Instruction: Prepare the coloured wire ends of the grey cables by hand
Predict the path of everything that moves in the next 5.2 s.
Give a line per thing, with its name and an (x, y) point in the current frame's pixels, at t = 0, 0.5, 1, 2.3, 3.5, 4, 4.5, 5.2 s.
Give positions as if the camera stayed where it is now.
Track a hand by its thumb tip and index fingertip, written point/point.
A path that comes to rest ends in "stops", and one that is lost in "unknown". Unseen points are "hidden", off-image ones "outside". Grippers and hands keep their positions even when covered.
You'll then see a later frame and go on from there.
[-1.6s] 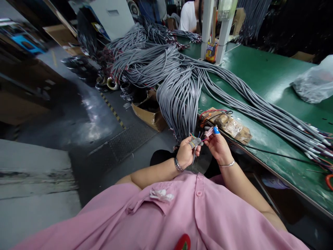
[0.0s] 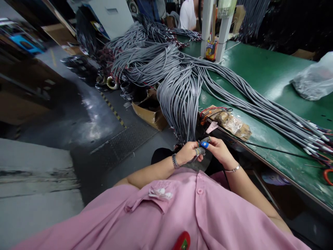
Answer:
grey cables with coloured wire ends: (198, 148) (199, 149) (196, 146) (196, 140) (198, 142) (199, 142) (197, 143) (199, 139)
left hand: (207, 151)/(204, 153) (208, 149)/(206, 152) (202, 143)/(204, 148) (204, 136)/(203, 140) (203, 135)/(204, 139) (205, 136)/(207, 139) (203, 138)/(203, 141) (204, 137)/(200, 140)
right hand: (205, 144)/(203, 145) (204, 144)/(204, 145) (203, 139)/(204, 140) (215, 127)/(210, 131) (217, 125)/(210, 129) (214, 126)/(207, 129) (222, 125)/(212, 130) (216, 124)/(211, 127)

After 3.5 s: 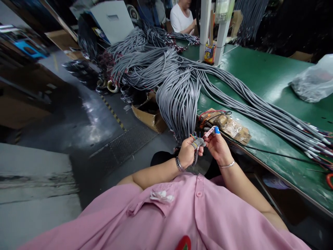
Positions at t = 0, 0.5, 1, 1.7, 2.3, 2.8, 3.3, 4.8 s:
grey cables with coloured wire ends: (197, 146) (198, 146) (196, 146) (198, 143) (192, 153) (191, 147) stops
left hand: (202, 139)/(203, 143) (203, 140)/(205, 143) (202, 142)/(201, 145) (203, 141)/(199, 144) (190, 165)/(194, 156) (177, 159)/(178, 159) unknown
right hand: (216, 128)/(209, 133) (213, 130)/(206, 133) (220, 129)/(210, 134) (214, 128)/(210, 130) (217, 139)/(210, 142) unknown

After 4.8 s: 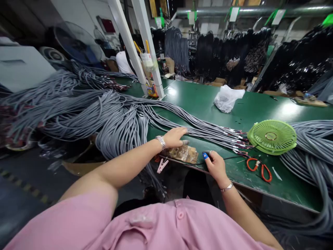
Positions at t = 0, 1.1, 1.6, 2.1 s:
bunch of grey cables with white sleeves: (185, 129) (191, 135) (187, 120) (84, 89)
left hand: (188, 143)/(189, 134) (194, 142)/(194, 137) (192, 123)/(194, 119) (73, 60)/(83, 71)

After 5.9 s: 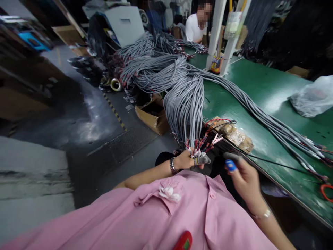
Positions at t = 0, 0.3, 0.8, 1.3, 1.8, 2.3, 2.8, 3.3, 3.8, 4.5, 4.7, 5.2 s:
bunch of grey cables with white sleeves: (193, 125) (194, 126) (185, 127) (191, 128) (193, 127) (195, 123) (195, 122) (195, 123) (194, 124) (195, 121) (196, 118) (197, 121)
left hand: (207, 161)/(204, 167) (210, 167)/(207, 166) (171, 142)/(176, 144) (194, 156)/(197, 158) (208, 158)/(204, 163) (203, 148)/(203, 154) (204, 148)/(201, 154) (208, 154)/(204, 159) (206, 158)/(201, 160) (204, 150)/(202, 154) (207, 150)/(205, 153) (211, 150)/(207, 157)
right hand: (226, 164)/(224, 156) (211, 155)/(209, 154) (224, 162)/(224, 160) (207, 159)/(205, 158) (209, 151)/(209, 153) (209, 151)/(209, 152) (208, 153)/(208, 155) (214, 149)/(212, 150) (208, 157)/(210, 159) (228, 146)/(221, 147) (225, 140)/(215, 144) (214, 150)/(214, 152)

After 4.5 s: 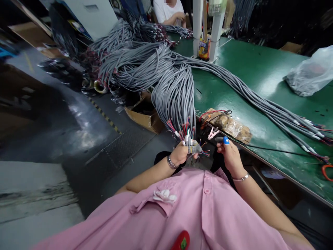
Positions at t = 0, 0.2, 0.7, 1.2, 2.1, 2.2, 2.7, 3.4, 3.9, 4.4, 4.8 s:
left hand: (200, 148)/(198, 152) (203, 147)/(201, 150) (207, 147)/(204, 154) (205, 146)/(202, 152) (211, 144)/(205, 151) (209, 145)/(204, 152) (207, 143)/(205, 150) (206, 146)/(204, 151) (205, 143)/(203, 149) stops
right hand: (225, 140)/(217, 140) (221, 133)/(211, 138) (211, 146)/(210, 148) (215, 144)/(213, 147) (219, 128)/(212, 131) (221, 128)/(212, 132) (219, 129)/(212, 133) (224, 129)/(212, 133) (217, 130)/(213, 132) (223, 129)/(212, 132) (218, 130)/(213, 133)

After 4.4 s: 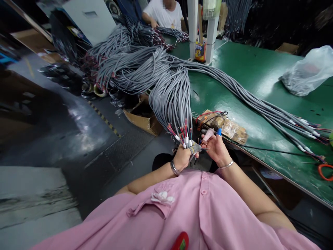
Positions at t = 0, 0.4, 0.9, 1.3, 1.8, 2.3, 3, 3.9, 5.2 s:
left hand: (199, 146)/(197, 152) (198, 144)/(198, 151) (200, 145)/(199, 151) (198, 147)/(197, 152) (204, 154)/(201, 159) (199, 147)/(197, 152) (195, 146)/(195, 151) (196, 146)/(196, 151) (202, 142)/(201, 146)
right hand: (218, 130)/(208, 134) (213, 131)/(208, 134) (212, 130)/(208, 133) (216, 134)/(206, 138) (200, 148)/(200, 149) (203, 149)/(201, 146) (199, 146)/(201, 148) (199, 144)/(198, 146) (216, 132)/(207, 137)

